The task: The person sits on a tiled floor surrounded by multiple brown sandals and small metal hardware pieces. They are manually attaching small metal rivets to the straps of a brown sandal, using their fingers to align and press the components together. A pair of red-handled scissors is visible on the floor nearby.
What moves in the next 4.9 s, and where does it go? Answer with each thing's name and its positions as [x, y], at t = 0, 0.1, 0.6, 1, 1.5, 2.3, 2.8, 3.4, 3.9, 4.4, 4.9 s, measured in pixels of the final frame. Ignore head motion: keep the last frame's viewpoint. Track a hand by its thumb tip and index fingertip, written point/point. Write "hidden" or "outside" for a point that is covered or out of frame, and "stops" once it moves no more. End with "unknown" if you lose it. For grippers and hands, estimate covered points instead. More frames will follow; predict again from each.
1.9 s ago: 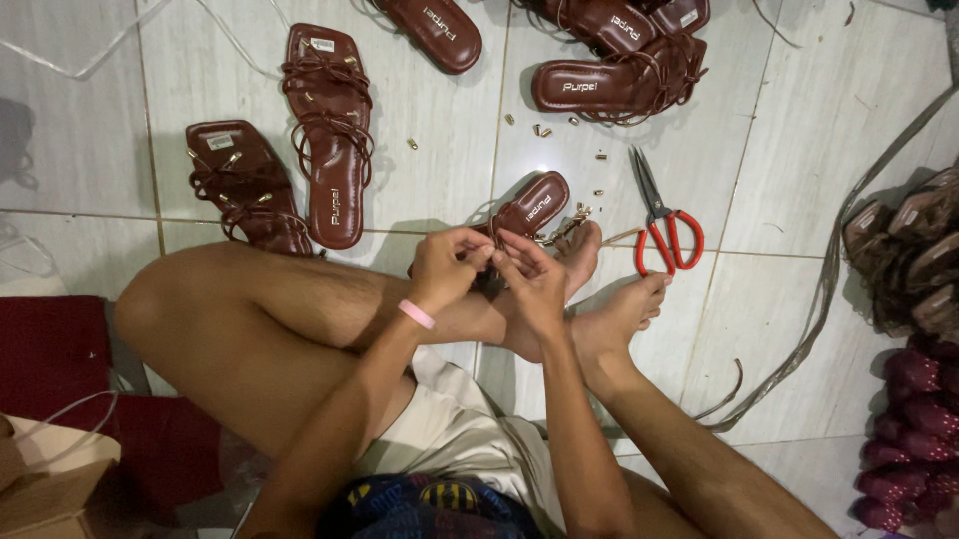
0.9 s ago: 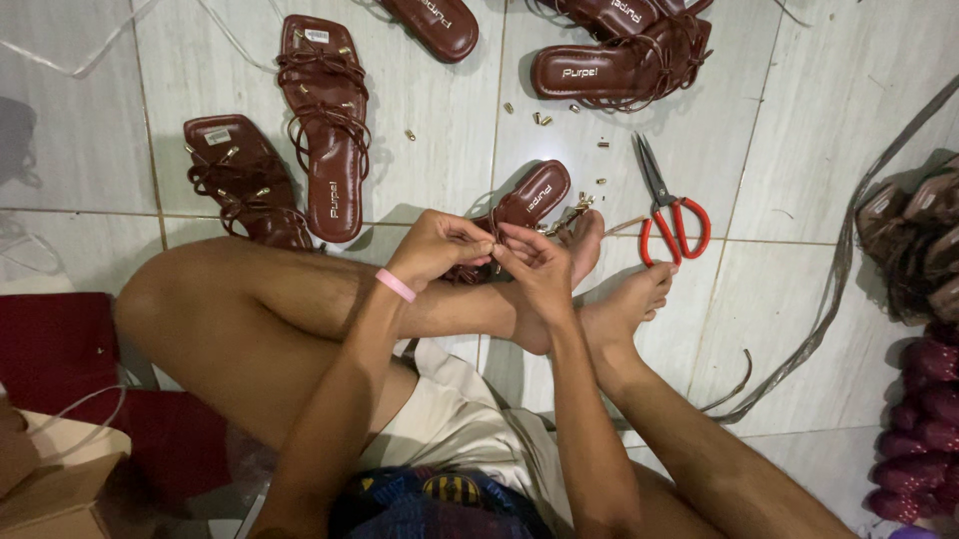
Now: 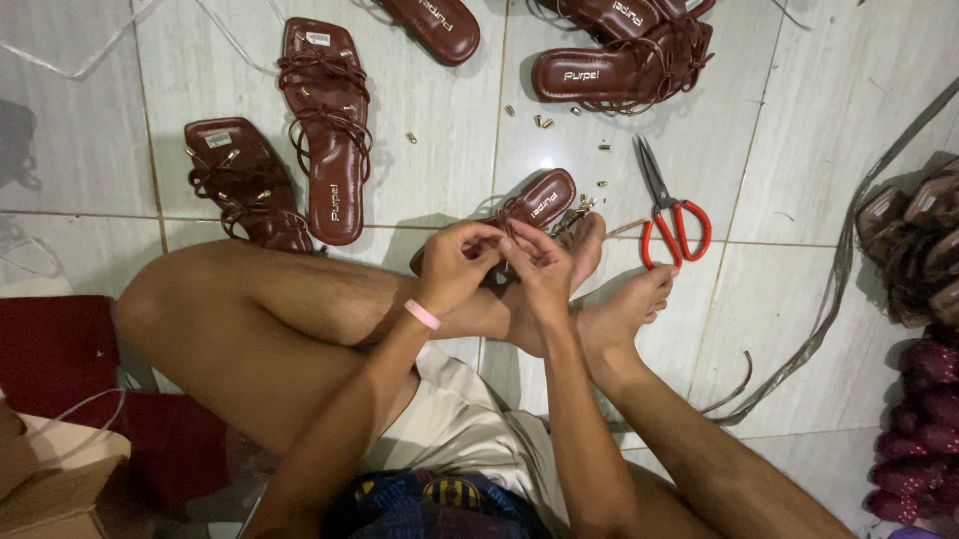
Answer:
brown strappy sandal: [506, 223] [504, 221] [479, 216] [454, 218] [456, 221] [479, 228] [489, 227] [501, 230] stops
left hand: [501, 248]/[499, 235] [503, 248]/[502, 236] [471, 236]/[478, 227] [455, 234]/[458, 229] [454, 241]/[457, 233] [478, 244]/[483, 239] [489, 244]/[490, 234] [487, 242]/[492, 244] [493, 238]/[493, 236] [498, 240]/[497, 237] [501, 255]/[499, 244]
right hand: [506, 245]/[511, 221] [504, 242]/[510, 221] [488, 235]/[489, 211] [468, 237]/[479, 217] [478, 239]/[485, 222] [502, 252]/[512, 219] [504, 244]/[514, 217] [501, 251]/[512, 219] [502, 251]/[510, 223] [501, 254]/[506, 229] [501, 254]/[505, 230]

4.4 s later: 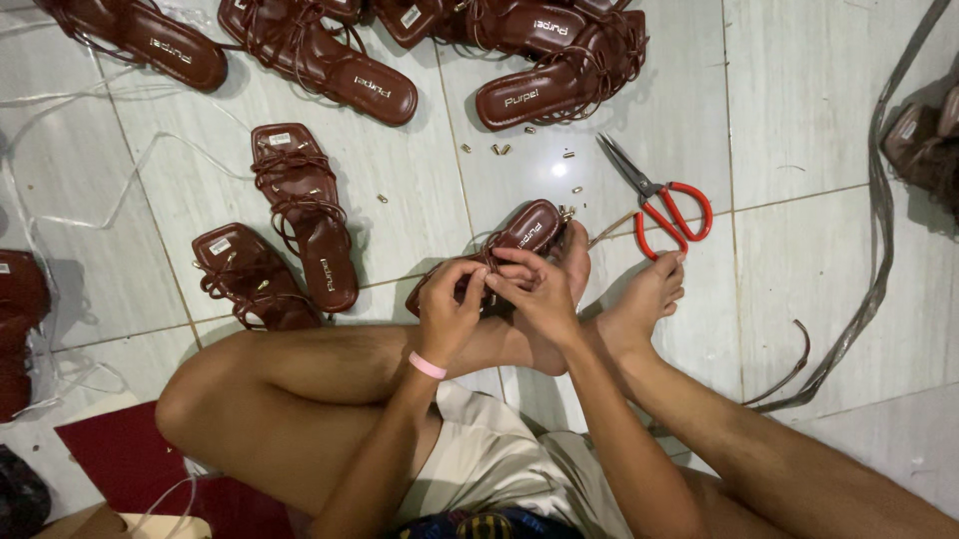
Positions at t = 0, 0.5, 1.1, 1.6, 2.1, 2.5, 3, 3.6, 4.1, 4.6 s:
left hand: [482, 271]/[481, 268] [490, 283]/[486, 273] [488, 285]/[485, 278] [490, 288]/[486, 277] [492, 284]/[488, 273] [484, 283]/[485, 270] [483, 293]/[480, 279] [486, 295]/[481, 282] [483, 295]/[483, 280] [476, 288]/[483, 284]
right hand: [494, 280]/[495, 255] [495, 279]/[494, 255] [499, 281]/[493, 258] [506, 280]/[495, 260] [501, 280]/[495, 259] [496, 280]/[519, 242] [499, 286]/[499, 285] [504, 292]/[498, 286] [498, 289]/[498, 282] [488, 295]/[490, 280]

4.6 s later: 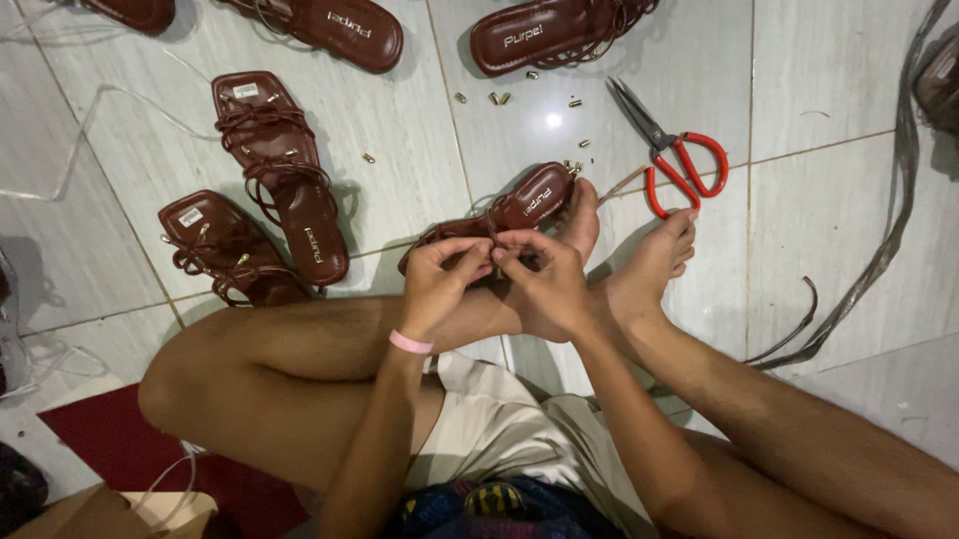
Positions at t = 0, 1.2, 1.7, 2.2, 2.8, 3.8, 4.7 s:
right hand: [496, 254]/[498, 237] [502, 244]/[515, 215] [503, 249]/[519, 226] [506, 249]/[530, 244] stops

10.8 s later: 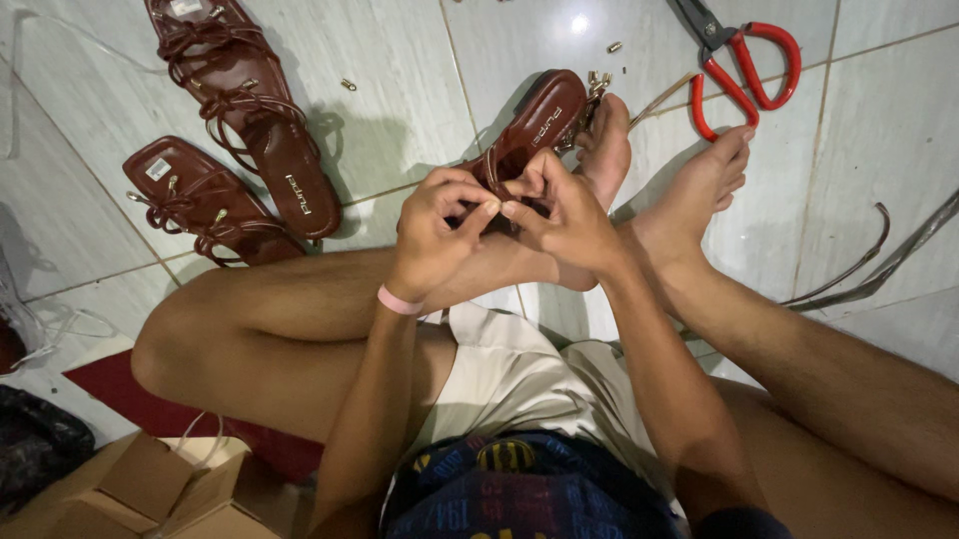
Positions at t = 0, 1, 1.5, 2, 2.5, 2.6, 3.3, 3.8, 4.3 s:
left hand: [495, 205]/[492, 201] [503, 197]/[498, 181] stops
right hand: [504, 208]/[531, 191] [516, 197]/[521, 180] stops

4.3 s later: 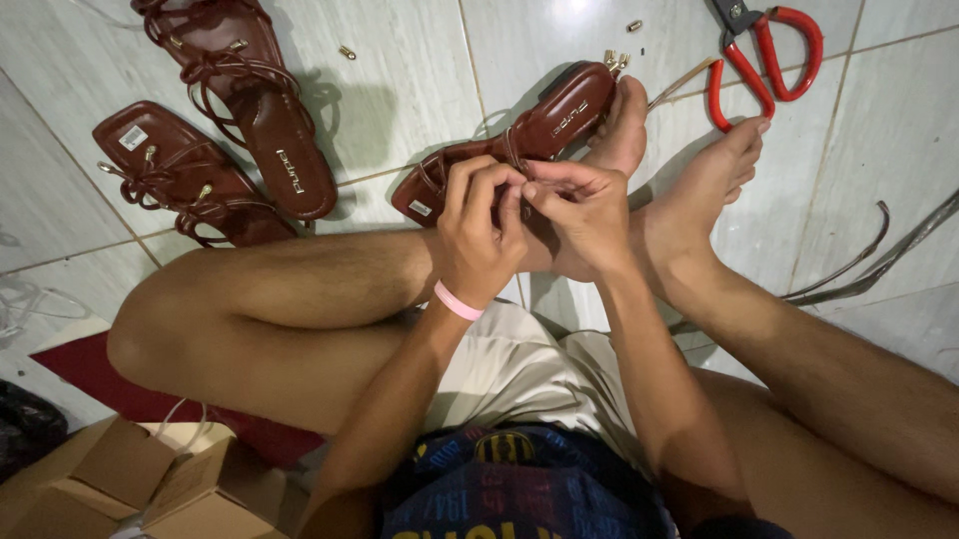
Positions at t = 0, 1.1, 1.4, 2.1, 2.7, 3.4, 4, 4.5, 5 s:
left hand: [513, 187]/[513, 176] [514, 194]/[511, 177] [509, 195]/[511, 181] [504, 192]/[515, 183] [503, 207]/[516, 197] [502, 204]/[517, 197] [513, 198]/[514, 185] [496, 186]/[502, 171] [487, 181]/[497, 163]
right hand: [531, 186]/[528, 164] [530, 193]/[527, 148] [529, 197]/[527, 137] [529, 194]/[524, 172] [533, 209]/[523, 192] [531, 204]/[526, 188] [537, 196]/[527, 175] [526, 220]/[527, 166] [522, 213]/[528, 161]

